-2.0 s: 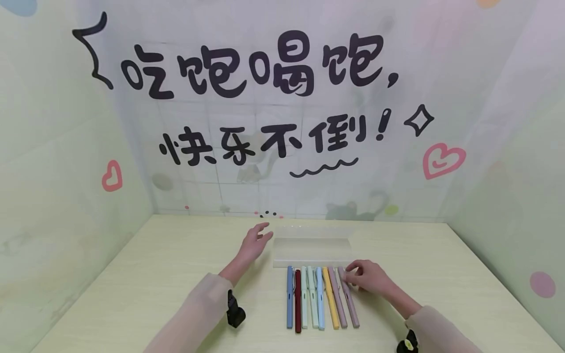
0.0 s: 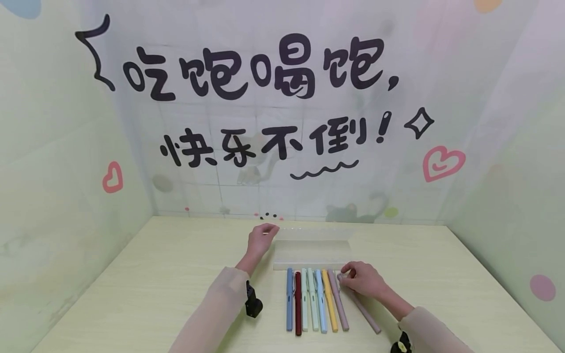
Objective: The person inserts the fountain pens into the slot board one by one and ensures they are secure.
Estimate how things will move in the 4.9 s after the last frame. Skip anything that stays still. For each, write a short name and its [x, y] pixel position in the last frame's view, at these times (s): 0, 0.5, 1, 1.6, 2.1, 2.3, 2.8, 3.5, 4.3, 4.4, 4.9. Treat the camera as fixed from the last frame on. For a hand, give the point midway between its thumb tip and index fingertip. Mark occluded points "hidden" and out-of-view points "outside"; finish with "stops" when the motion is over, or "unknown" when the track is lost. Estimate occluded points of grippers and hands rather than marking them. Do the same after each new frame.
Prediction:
mauve fountain pen: [360, 306] [363, 299] [356, 287] [355, 268] [358, 250] [358, 242] [355, 233] [351, 235] stops
right hand: [333, 276] [337, 269] [336, 256] [338, 240] [343, 223] [345, 216] [346, 209] [342, 212] stops

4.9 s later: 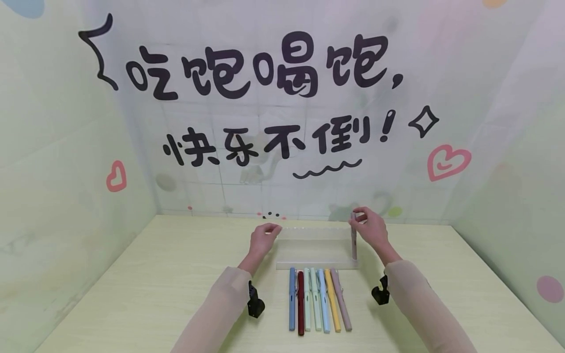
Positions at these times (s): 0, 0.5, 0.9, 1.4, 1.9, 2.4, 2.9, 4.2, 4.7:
mauve fountain pen: [341, 299] [341, 299] [341, 299] [341, 299] [341, 299] [341, 299] [343, 302] [350, 300] [352, 301]
right hand: [343, 216] [343, 216] [347, 213] [352, 219] [339, 247] [329, 274] [327, 278] [326, 277] [327, 282]

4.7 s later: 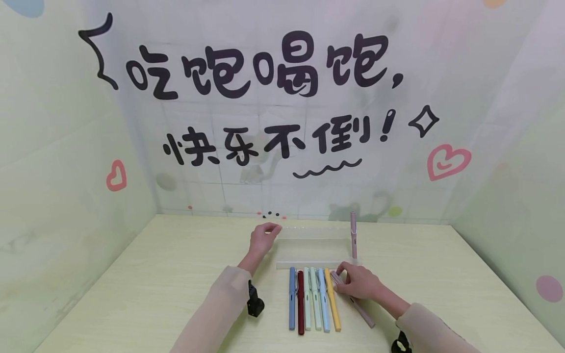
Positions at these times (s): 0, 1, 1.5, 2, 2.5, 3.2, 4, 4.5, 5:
mauve fountain pen: [352, 300] [351, 283] [348, 264] [349, 248] [351, 233] [349, 234] stops
right hand: [327, 282] [332, 257] [334, 240] [338, 223] [343, 211] [342, 213] stops

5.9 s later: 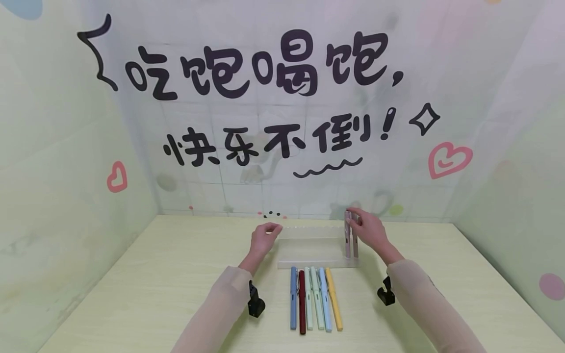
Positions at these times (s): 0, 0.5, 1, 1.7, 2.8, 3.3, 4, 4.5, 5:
yellow fountain pen: [334, 298] [334, 298] [334, 298] [334, 298] [334, 298] [344, 300] [350, 302] [348, 297] [344, 289]
right hand: [338, 214] [338, 214] [339, 213] [342, 226] [320, 272] [323, 276] [326, 276] [326, 271] [325, 262]

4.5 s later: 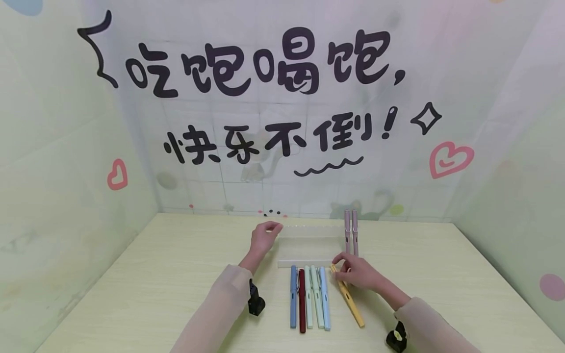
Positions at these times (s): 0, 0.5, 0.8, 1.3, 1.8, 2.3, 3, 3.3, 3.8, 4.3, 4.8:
yellow fountain pen: [348, 296] [344, 288] [343, 282] [343, 265] [343, 248] [343, 237] stops
right hand: [326, 270] [326, 261] [326, 254] [330, 236] [333, 222] [334, 212] [338, 209] [336, 213] [335, 216] [333, 220] [334, 221]

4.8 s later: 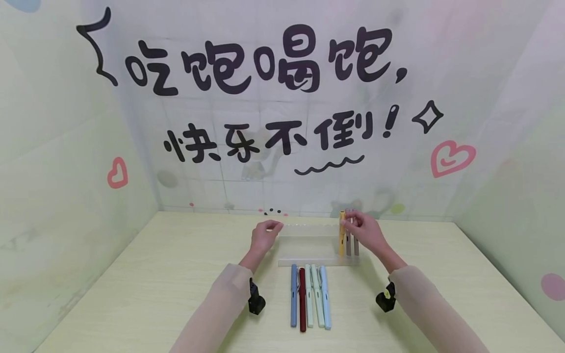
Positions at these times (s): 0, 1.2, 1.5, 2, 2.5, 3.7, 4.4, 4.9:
right hand: [335, 220] [333, 219] [334, 217] [333, 215] [331, 214] [332, 214] [334, 213] [344, 212]

